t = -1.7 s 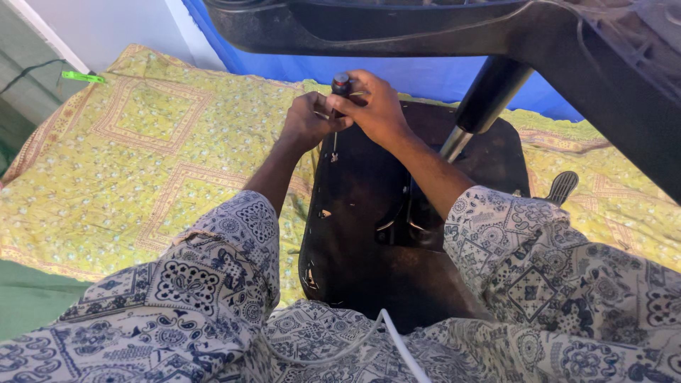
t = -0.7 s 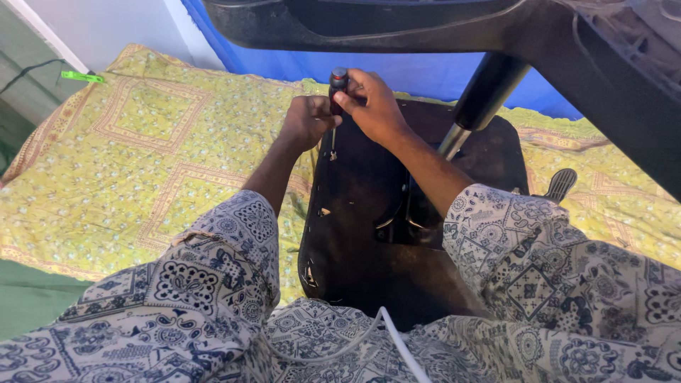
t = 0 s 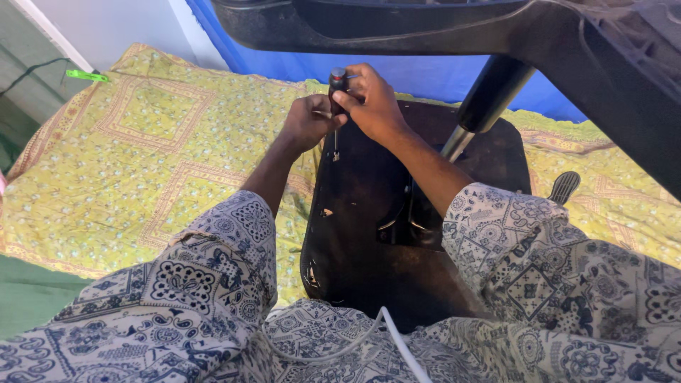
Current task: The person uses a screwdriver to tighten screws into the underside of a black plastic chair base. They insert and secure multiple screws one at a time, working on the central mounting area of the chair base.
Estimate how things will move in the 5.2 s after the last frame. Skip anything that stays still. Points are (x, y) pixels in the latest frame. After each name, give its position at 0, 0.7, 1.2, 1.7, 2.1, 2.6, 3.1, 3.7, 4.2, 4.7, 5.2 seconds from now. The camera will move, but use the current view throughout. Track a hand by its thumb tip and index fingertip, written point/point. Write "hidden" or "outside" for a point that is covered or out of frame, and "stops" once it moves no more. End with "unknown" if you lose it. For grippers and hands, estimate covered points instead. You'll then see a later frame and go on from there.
left hand: (342, 121)/(333, 118) (343, 118)/(334, 116) (346, 123)/(335, 112) (340, 115)/(341, 105) (350, 118)/(334, 107) (345, 114)/(336, 105) (337, 114)/(343, 101) (346, 117)/(346, 108) (348, 123)/(336, 113) (342, 115)/(338, 106) (344, 136)/(328, 121)

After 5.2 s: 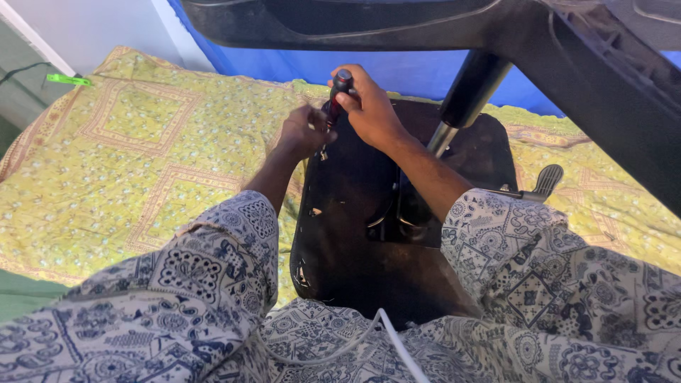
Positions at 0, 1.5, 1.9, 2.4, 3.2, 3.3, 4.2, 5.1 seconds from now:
screwdriver with dark red handle: (334, 107) (368, 160) (373, 178) (378, 207) (441, 222) (454, 217) (455, 202) (461, 203)
black star-shaped wheeled chair base: (507, 23) (507, 23) (507, 23) (507, 23) (507, 23) (507, 23) (507, 23) outside
left hand: (335, 138)/(319, 124) (321, 158)/(327, 164) (342, 180)/(343, 187) (355, 200)/(352, 212) (355, 207)/(354, 211) (356, 206)/(357, 210) (385, 199)/(371, 204) (538, 77)/(552, 94)
right hand: (336, 94)/(333, 71) (358, 114)/(362, 111) (342, 170)/(354, 161) (353, 205)/(364, 191) (418, 213)/(426, 208) (432, 199)/(433, 199) (447, 207)/(454, 189) (453, 208)/(456, 191)

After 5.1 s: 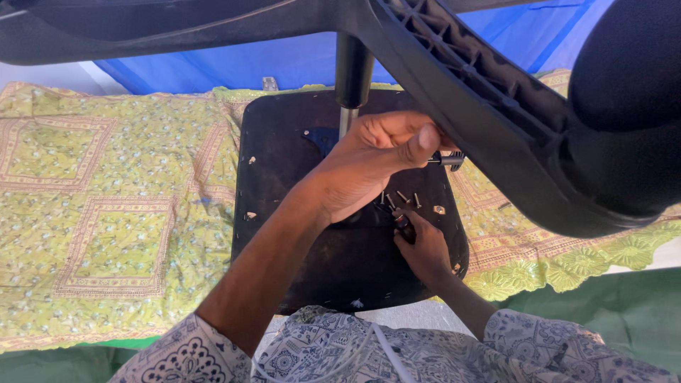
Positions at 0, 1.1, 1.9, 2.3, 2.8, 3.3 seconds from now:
screwdriver with dark red handle: (404, 227) (406, 226) (417, 220) (408, 226) (414, 222) (427, 133)
black star-shaped wheeled chair base: (356, 11) (383, 6) outside (386, 1) (372, 9) (372, 9)
left hand: (429, 143)/(460, 143) (555, 120)/(551, 116) (600, 78)/(581, 78) (594, 69)/(581, 60) (420, 193)/(407, 187) (374, 185)/(365, 179)
right hand: (396, 235)/(397, 213) (396, 233)/(402, 210) (408, 231)/(407, 209) (399, 234)/(398, 214) (399, 227)/(400, 216) (433, 100)/(438, 99)

